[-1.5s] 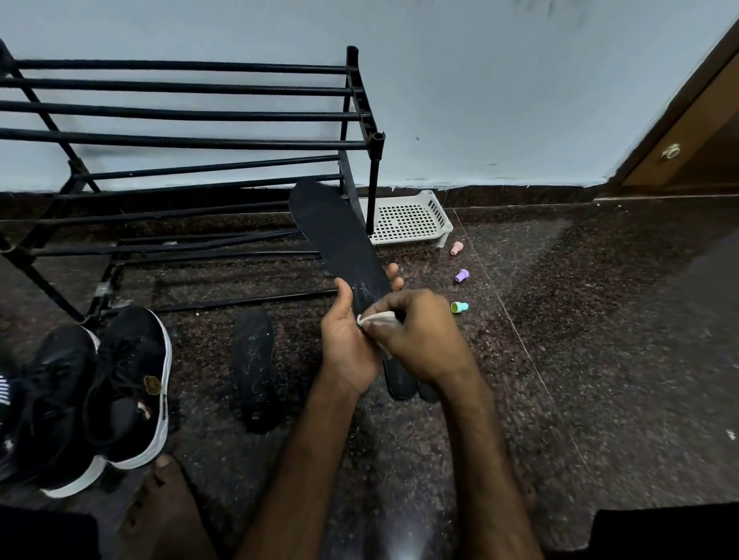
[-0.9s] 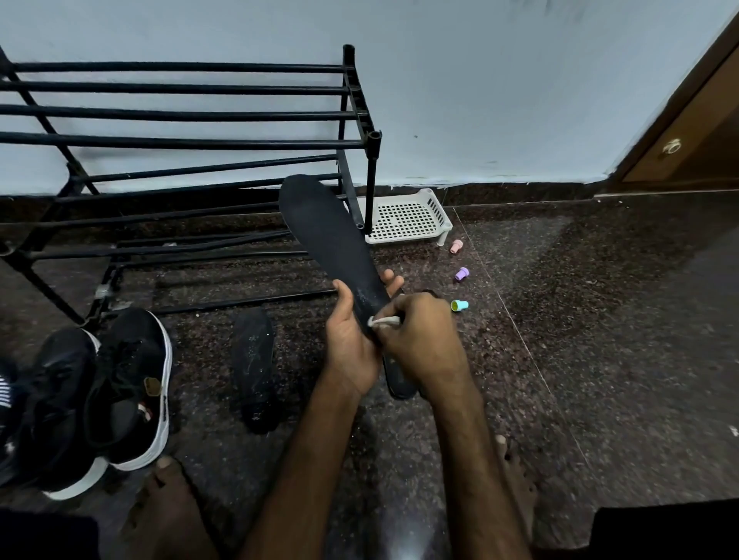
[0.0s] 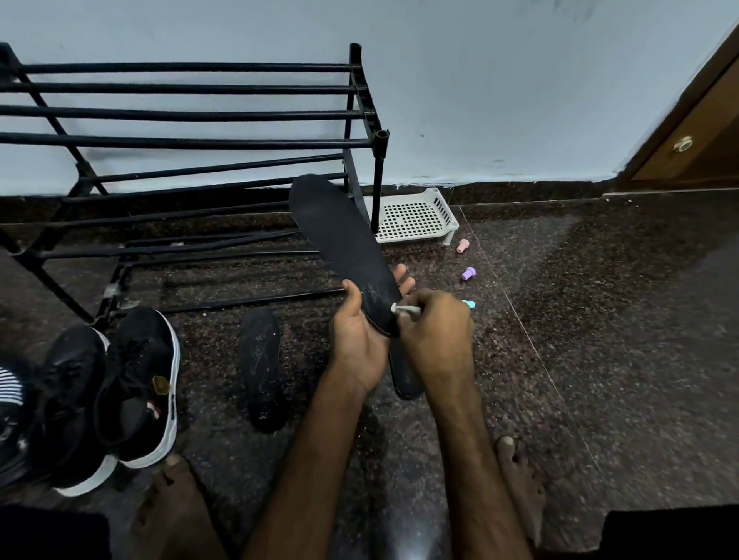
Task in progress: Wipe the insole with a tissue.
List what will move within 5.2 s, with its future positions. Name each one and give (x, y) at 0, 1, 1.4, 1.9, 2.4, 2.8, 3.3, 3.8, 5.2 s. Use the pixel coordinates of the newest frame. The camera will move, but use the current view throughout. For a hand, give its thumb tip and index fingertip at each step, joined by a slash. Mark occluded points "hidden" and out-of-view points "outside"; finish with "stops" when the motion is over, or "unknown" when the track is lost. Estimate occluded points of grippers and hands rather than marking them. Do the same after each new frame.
plain black insole: (345, 251) (363, 271) (362, 264) (348, 261) (361, 266) (378, 275) (379, 283) (390, 281) (381, 276)
folded white tissue: (405, 309) (402, 302) (406, 303) (382, 320) (403, 298) (418, 288) (409, 318) (426, 282) (414, 288)
left hand: (352, 281)/(399, 277) (353, 279)/(407, 275) (350, 274)/(405, 272) (343, 273)/(399, 274) (348, 274)/(401, 277) (363, 277)/(416, 282) (364, 282)/(421, 289) (369, 278)/(426, 289) (363, 284)/(420, 287)
right hand: (404, 310)/(400, 308) (396, 305)/(394, 301) (401, 306)/(397, 304) (376, 322)/(372, 322) (399, 300)/(394, 296) (417, 291)/(413, 284) (402, 321)/(399, 319) (423, 286)/(419, 277) (406, 291)/(402, 286)

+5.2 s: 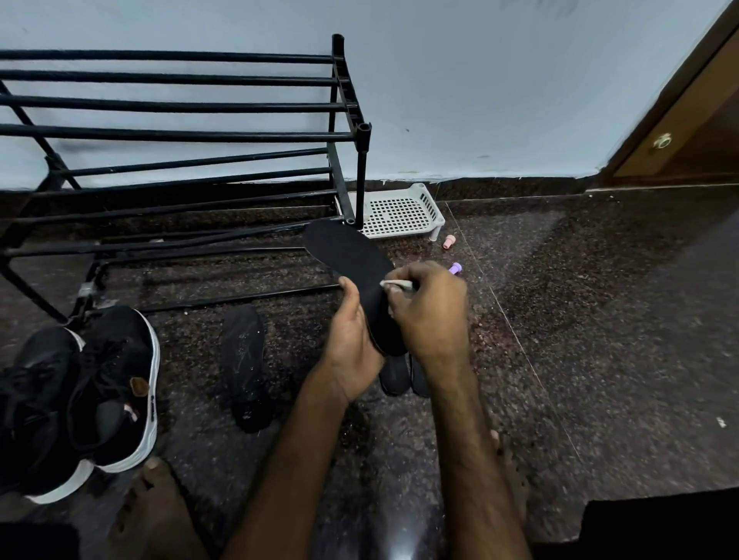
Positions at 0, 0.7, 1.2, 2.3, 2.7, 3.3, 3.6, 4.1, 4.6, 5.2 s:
plain black insole: (364, 272) (363, 264) (332, 258) (359, 286) (327, 331) (325, 326) (325, 325) (303, 343) stops
dusty scuffed black insole: (245, 367) (245, 367) (245, 367) (245, 367) (245, 367) (245, 367) (245, 367) (245, 367) (255, 363) (277, 362)
folded white tissue: (397, 284) (400, 281) (420, 300) (390, 293) (418, 362) (371, 386) (370, 389) (331, 401) (323, 409) (316, 386)
left hand: (346, 280)/(404, 283) (353, 279)/(399, 278) (323, 281)/(369, 276) (345, 308)/(375, 308) (318, 339)/(333, 341) (325, 349)/(321, 347) (325, 348)/(316, 343) (215, 363)/(209, 372) (248, 371)/(231, 367) (265, 365)/(271, 354)
right hand: (389, 287)/(385, 282) (395, 283)/(391, 277) (406, 299)/(403, 289) (391, 286)/(393, 281) (421, 354)/(423, 352) (372, 376)/(373, 374) (371, 379)/(373, 377) (335, 389)/(333, 388) (329, 396)/(326, 396) (293, 390)/(292, 386)

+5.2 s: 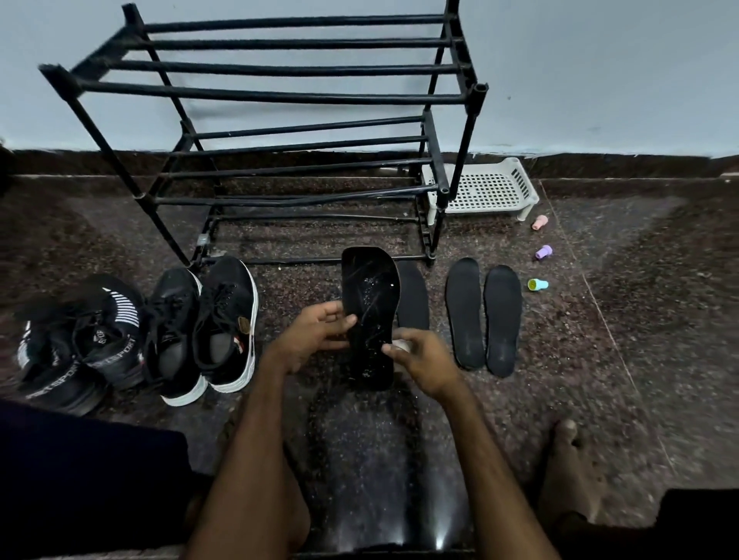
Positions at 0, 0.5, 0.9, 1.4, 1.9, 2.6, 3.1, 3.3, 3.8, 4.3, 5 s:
dusty scuffed black insole: (369, 316) (379, 310) (362, 306) (344, 288) (338, 283) (357, 302) (356, 279) (355, 274) (330, 256) (349, 271) (422, 304)
folded white tissue: (401, 345) (406, 346) (402, 349) (397, 353) (392, 356) (444, 285) (391, 344) (370, 247) (366, 311) (374, 338) (489, 203)
left hand: (355, 319)/(360, 310) (342, 253)/(358, 250) (343, 246)/(339, 237) (322, 236)/(323, 230) (313, 228)/(320, 225) (319, 226)/(378, 234) (314, 206)/(381, 212) (315, 198)/(383, 206) (280, 192)/(350, 190) (310, 196)/(381, 205) (404, 215)/(462, 230)
right hand: (379, 345)/(379, 342) (392, 345)/(393, 342) (382, 356)/(381, 344) (376, 362)/(374, 354) (378, 361)/(373, 351) (432, 285)/(435, 268) (385, 330)/(374, 328) (386, 263)/(370, 252) (375, 322)/(363, 317) (383, 345)/(375, 341) (488, 208)/(487, 196)

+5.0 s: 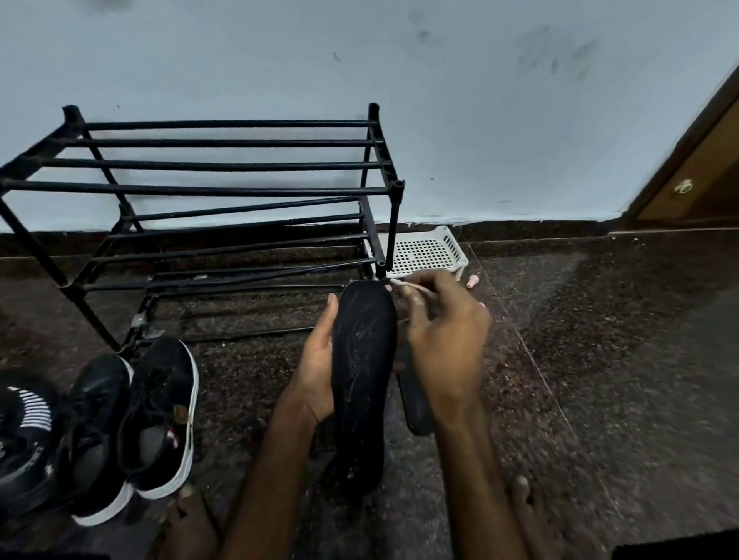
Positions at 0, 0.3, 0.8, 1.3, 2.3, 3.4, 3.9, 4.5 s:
dusty scuffed black insole: (361, 381) (363, 384) (360, 382) (357, 381) (373, 395) (374, 404) (371, 399) (373, 408)
folded white tissue: (410, 286) (406, 309) (389, 319) (433, 328) (394, 318) (372, 311) (389, 322) (361, 317)
left hand: (338, 298)/(393, 307) (339, 298)/(393, 307) (335, 295)/(391, 306) (335, 295)/(388, 308) (363, 308)/(405, 320) (369, 312)/(406, 320) (355, 309)/(399, 318) (356, 309)/(399, 318)
right hand: (410, 290)/(408, 281) (418, 298)/(418, 294) (394, 311)/(400, 310) (442, 314)/(432, 317) (393, 320)/(387, 305) (379, 320)/(368, 303) (392, 328)/(381, 311) (369, 324)/(354, 311)

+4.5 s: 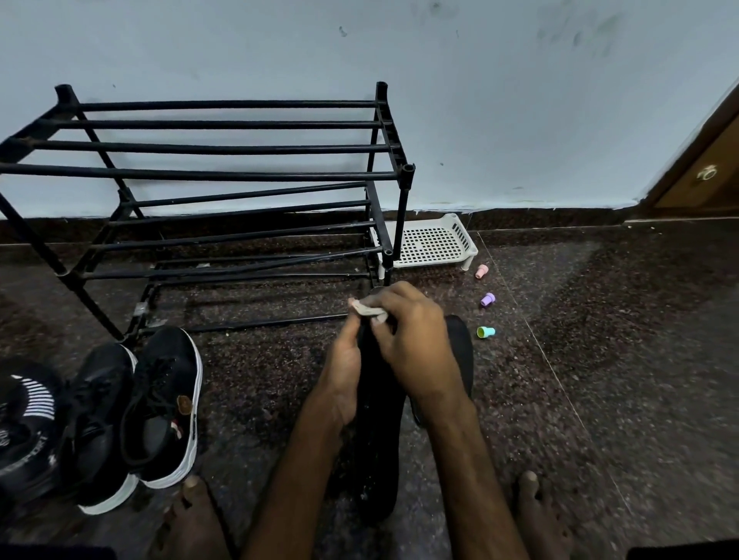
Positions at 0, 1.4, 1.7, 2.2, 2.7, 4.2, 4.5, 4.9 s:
dusty scuffed black insole: (380, 404) (383, 399) (387, 391) (368, 389) (379, 396) (387, 383) stops
folded white tissue: (368, 309) (378, 300) (402, 290) (393, 324) (415, 302) (410, 326) (404, 302) (394, 303)
right hand: (376, 317)/(361, 304) (391, 307)/(374, 292) (412, 298)/(397, 281) (406, 323)/(381, 315) (425, 307)/(406, 293) (415, 329)/(401, 317) (406, 304)/(402, 294) (401, 310)/(392, 297)

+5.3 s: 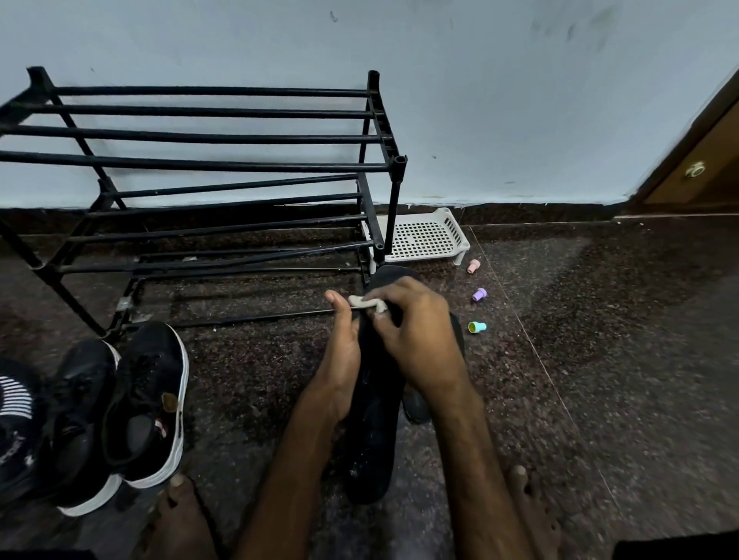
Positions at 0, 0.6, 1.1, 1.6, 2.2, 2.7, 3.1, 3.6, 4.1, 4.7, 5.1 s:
dusty scuffed black insole: (376, 387) (380, 383) (374, 388) (374, 383) (369, 382) (381, 382) (382, 383) (387, 378) (388, 375) (381, 383) (370, 372)
folded white tissue: (367, 304) (401, 296) (370, 311) (409, 299) (392, 327) (413, 290) (414, 278) (406, 303) (420, 272) (378, 308) (429, 301)
left hand: (337, 292)/(409, 317) (350, 291)/(406, 309) (348, 290)/(410, 310) (360, 292)/(418, 317) (351, 291)/(403, 313) (350, 291)/(403, 310) (358, 287)/(412, 313) (357, 289)/(409, 310) (363, 289)/(411, 304) (353, 291)/(399, 306) (337, 291)/(378, 300)
right hand: (377, 309)/(365, 297) (410, 299)/(402, 287) (379, 316)/(366, 305) (420, 300)/(409, 289) (404, 321)/(387, 317) (422, 298)/(413, 284) (424, 286)/(418, 270) (417, 308)/(408, 297) (429, 278)/(425, 263) (390, 309)/(376, 298) (422, 306)/(421, 299)

